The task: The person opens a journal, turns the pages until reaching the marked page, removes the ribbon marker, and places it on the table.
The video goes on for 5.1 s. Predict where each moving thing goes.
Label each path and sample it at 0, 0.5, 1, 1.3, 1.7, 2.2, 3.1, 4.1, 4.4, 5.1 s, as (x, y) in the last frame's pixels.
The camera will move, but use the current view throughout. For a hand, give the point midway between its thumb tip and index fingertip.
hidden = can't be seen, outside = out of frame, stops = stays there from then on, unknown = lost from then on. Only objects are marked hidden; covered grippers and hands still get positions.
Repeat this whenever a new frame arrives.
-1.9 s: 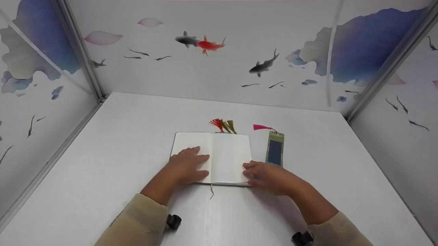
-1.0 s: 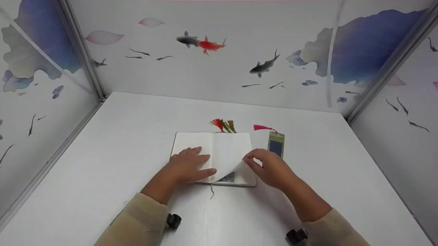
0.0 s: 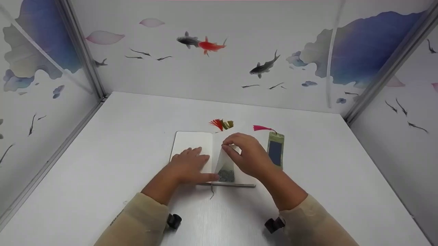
pale green bookmark with red tassel: (225, 165) (225, 165) (225, 165) (225, 165) (225, 165) (225, 165) hidden (241, 159) stops
left hand: (217, 167) (217, 163) (211, 147) (214, 147) (215, 146) (212, 153) unknown

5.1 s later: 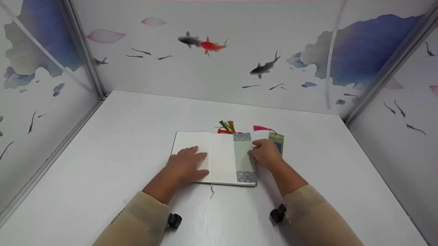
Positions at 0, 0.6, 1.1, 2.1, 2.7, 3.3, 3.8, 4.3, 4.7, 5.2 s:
pale green bookmark with red tassel: (244, 157) (248, 153) (268, 146) (295, 151) (296, 156) stops
right hand: (254, 148) (259, 143) (278, 137) (306, 143) (307, 148) (291, 139) (267, 145) (251, 159) (245, 170) (244, 180)

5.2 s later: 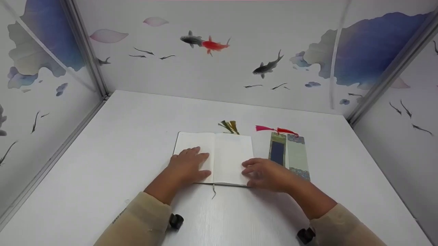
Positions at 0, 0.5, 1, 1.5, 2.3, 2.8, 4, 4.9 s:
yellow bookmark with green tassel: hidden hidden (230, 171) (230, 171) (230, 171) (230, 171) (230, 171) (227, 161)
left hand: (212, 162) (212, 162) (213, 162) (218, 161) (218, 161) (217, 150) (217, 161) unknown
right hand: (247, 181) (249, 180) (247, 168) (237, 155) (229, 147) (233, 146) (226, 146) (223, 152)

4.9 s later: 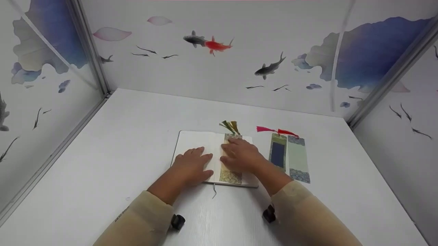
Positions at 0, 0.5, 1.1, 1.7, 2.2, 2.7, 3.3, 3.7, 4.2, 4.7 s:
yellow bookmark with green tassel: (232, 159) (243, 159) (246, 160) (247, 158) (247, 158) (258, 151) (295, 142) (313, 149) (320, 160) (319, 162)
right hand: (224, 152) (233, 153) (242, 152) (254, 151) (257, 149) (269, 142) (306, 137) (325, 145) (331, 154) (331, 153)

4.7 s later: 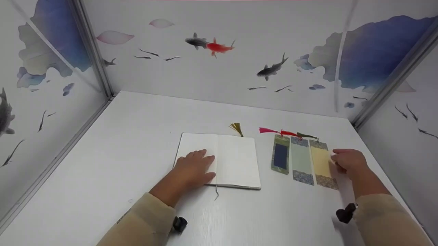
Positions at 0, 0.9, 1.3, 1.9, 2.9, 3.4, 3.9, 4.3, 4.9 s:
right hand: (335, 154) (270, 155) (258, 159) (247, 175) (250, 184) (252, 175) (246, 159) (240, 149) (241, 146)

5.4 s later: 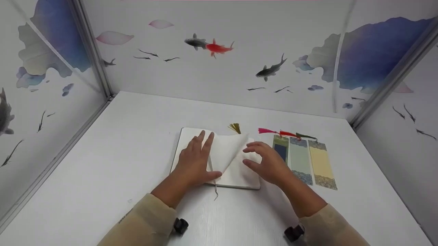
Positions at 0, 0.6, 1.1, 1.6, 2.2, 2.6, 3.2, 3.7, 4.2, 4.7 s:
left hand: (221, 154) (221, 157) (219, 161) (216, 163) (220, 167) unknown
right hand: (245, 158) (248, 177) (249, 183) (251, 183) (251, 176) (250, 166) (242, 151) (240, 148) (243, 151) (233, 154)

